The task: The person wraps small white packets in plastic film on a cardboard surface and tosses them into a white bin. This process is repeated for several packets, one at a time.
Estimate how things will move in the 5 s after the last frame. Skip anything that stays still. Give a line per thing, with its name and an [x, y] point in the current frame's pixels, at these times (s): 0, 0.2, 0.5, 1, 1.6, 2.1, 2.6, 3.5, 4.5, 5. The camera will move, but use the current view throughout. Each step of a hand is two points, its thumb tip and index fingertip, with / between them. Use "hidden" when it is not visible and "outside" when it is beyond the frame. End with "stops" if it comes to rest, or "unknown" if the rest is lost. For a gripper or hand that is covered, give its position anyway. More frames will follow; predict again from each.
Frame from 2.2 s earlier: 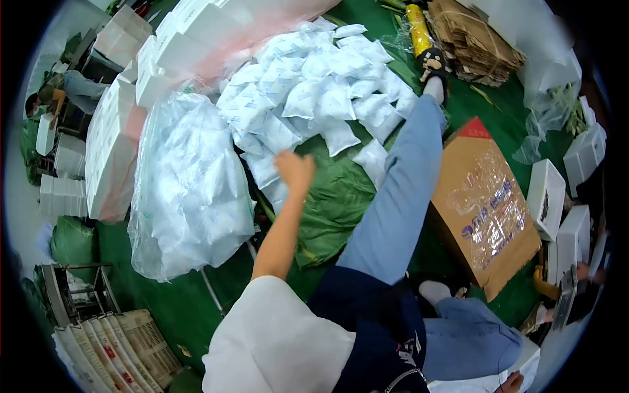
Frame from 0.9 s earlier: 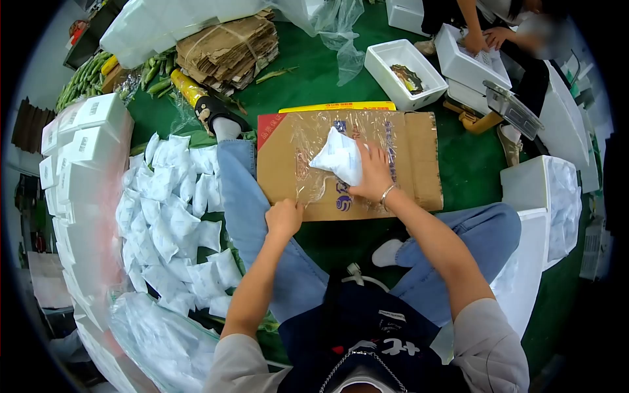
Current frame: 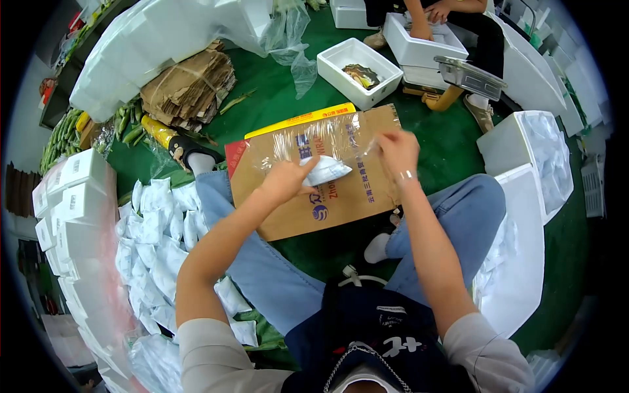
small white packet: [325, 171] [315, 198] [313, 226] [313, 179] [326, 298] [288, 243] [429, 279] hidden hidden hidden
small white packet: [225, 258] [225, 258] [225, 258] [225, 258] [225, 258] [225, 258] [225, 258] hidden [301, 158] [309, 173]
clear plastic cling film: [329, 147] [312, 156] [303, 170] [301, 158] [306, 164] [302, 163] [302, 163] [302, 163] [292, 165] [300, 152]
left hand: [315, 194]/[317, 159] [324, 187]/[315, 178] [311, 202]/[309, 208] [322, 174]/[303, 167] [336, 260]/[351, 279] [263, 221]/[245, 210] [440, 267]/[458, 258] [243, 268]/[233, 259] [271, 207]/[260, 211] [302, 183]/[305, 148]
right hand: [379, 138]/[377, 137] [324, 174]/[324, 164] [345, 228]/[330, 198] [300, 151]/[299, 172] [310, 216]/[306, 200] [306, 215]/[319, 176] [445, 253]/[443, 236] [381, 192]/[377, 180] [315, 175]/[310, 135] [320, 187]/[302, 157]

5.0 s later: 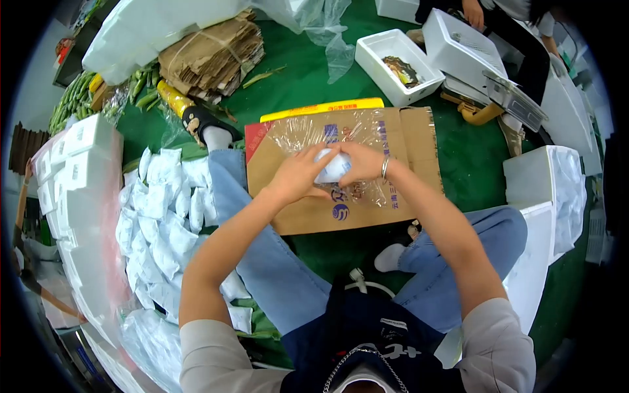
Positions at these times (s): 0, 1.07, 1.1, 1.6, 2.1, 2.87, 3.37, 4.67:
small white packet: [332, 166] [330, 211] [332, 209] [344, 181] [344, 320] [360, 217] [506, 330] hidden
small white packet: [208, 292] [208, 292] [208, 292] [208, 292] [208, 292] [208, 292] [208, 292] [332, 137]
clear plastic cling film: [329, 147] [325, 161] [325, 161] [323, 151] [328, 153] [327, 158] stops
left hand: [328, 185]/[339, 148] [326, 192]/[325, 197] [327, 191]/[326, 196] [350, 174]/[323, 166] [367, 304]/[359, 308] [337, 246]/[358, 226] [488, 338]/[493, 314] [294, 180]/[277, 173]
right hand: [346, 191]/[331, 153] [360, 233]/[351, 198] [360, 235]/[351, 197] [321, 144]/[316, 160] [323, 190]/[315, 178] [317, 326]/[297, 312] [558, 248]/[553, 238] [329, 179]/[336, 128]

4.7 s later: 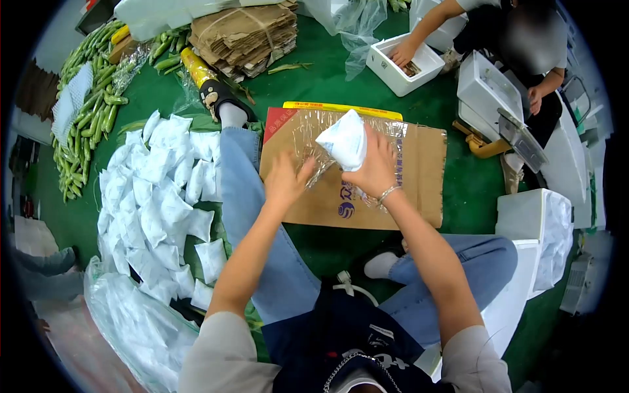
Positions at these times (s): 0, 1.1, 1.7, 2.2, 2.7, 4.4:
small white packet: [344, 140] [349, 158] [323, 213] [337, 183] [313, 308] hidden
clear plastic cling film: [344, 152] [368, 143] [344, 160] [340, 139] [348, 146] [312, 178]
left hand: [313, 168]/[296, 158] [341, 165]/[361, 140] [342, 191]/[339, 199] [362, 169]/[341, 155] [354, 290]/[348, 298] [240, 243]/[227, 234]
right hand: [348, 174]/[365, 127] [406, 186]/[409, 180] [369, 234]/[368, 194] [346, 151]/[338, 158] [335, 168]/[325, 160] [551, 268]/[552, 267]

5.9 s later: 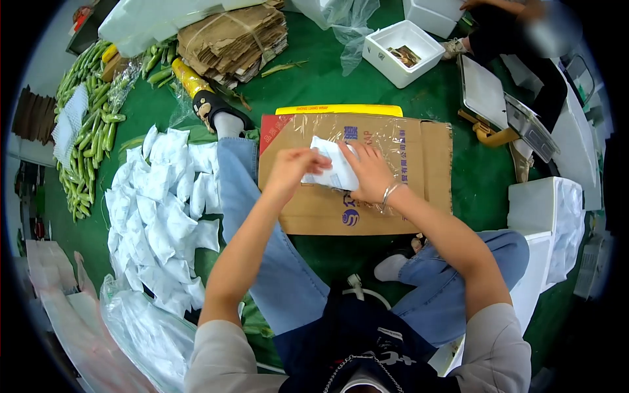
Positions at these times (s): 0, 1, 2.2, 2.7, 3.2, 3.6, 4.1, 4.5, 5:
small white packet: [332, 165] [329, 184] [364, 240] [378, 326] [368, 253] [335, 255] [385, 235] [362, 258] hidden
clear plastic cling film: [344, 147] [353, 152] [339, 160] [352, 162] stops
left hand: [316, 162]/[318, 159] [359, 184]/[341, 183] [363, 222]/[378, 239] [371, 342]/[368, 356] [364, 325]/[378, 299] [382, 295]/[391, 295] [400, 306]/[398, 284] [406, 309]/[398, 307] [295, 311]/[283, 304]
right hand: [356, 190]/[347, 142] [373, 191]/[375, 175] [345, 180]/[334, 183] [338, 221]/[335, 200] [433, 277]/[420, 279] [357, 344]/[354, 331] [435, 254]/[429, 255] [431, 316]/[414, 309] [541, 324]/[537, 320]

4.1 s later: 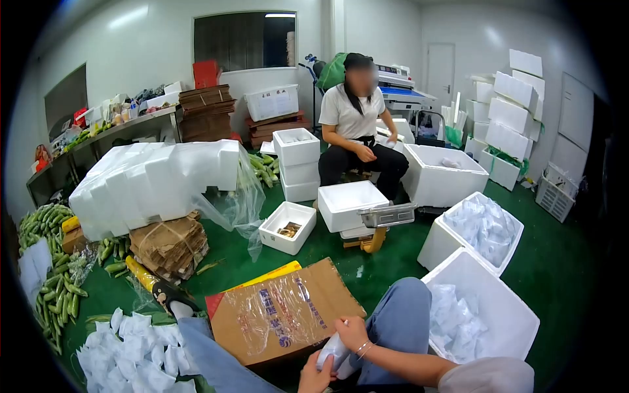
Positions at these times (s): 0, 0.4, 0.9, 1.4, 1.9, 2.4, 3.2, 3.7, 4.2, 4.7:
small white packet: [334, 353] [328, 370] hidden hidden hidden hidden hidden hidden hidden hidden
small white packet: outside outside outside outside [276, 335] [269, 324] [277, 317] [273, 332] [284, 327] [283, 330]
left hand: [327, 357]/[323, 350] [316, 346]/[315, 350] [254, 378]/[243, 373] outside [280, 364]/[253, 338] [243, 345]/[246, 352] [270, 332]/[271, 309] [274, 321]/[271, 327] [287, 326]/[277, 312] [280, 315]/[278, 319]
right hand: [335, 322]/[336, 327] [341, 344]/[330, 349] [480, 285]/[478, 289] [374, 303]/[372, 303] [271, 352]/[264, 338] [284, 337]/[279, 307] [313, 334]/[312, 325] [289, 328]/[287, 319] [299, 333]/[284, 327] [270, 308]/[268, 316]

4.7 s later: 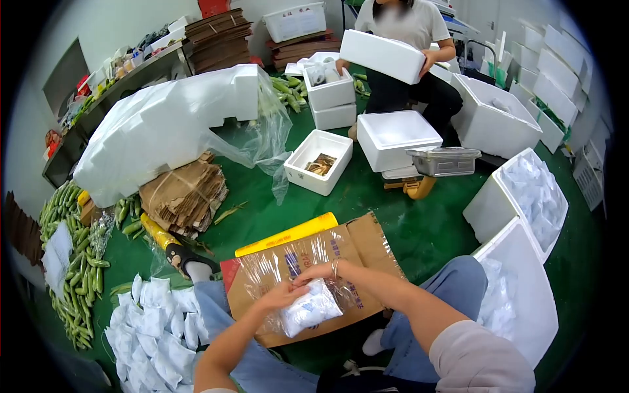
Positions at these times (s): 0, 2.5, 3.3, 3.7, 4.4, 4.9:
small white packet: [170, 363] [170, 363] [218, 301] [304, 283] [288, 298] [304, 286]
left hand: [307, 290]/[305, 290] [189, 366]/[173, 371] [236, 327]/[214, 303] [301, 305]/[285, 273] [269, 301]/[274, 302] [294, 303]/[295, 275]
right hand: [295, 282]/[293, 289] [527, 243]/[527, 239] [352, 317]/[355, 299] [340, 306]/[338, 285] [313, 311]/[295, 279] [331, 312]/[335, 294]

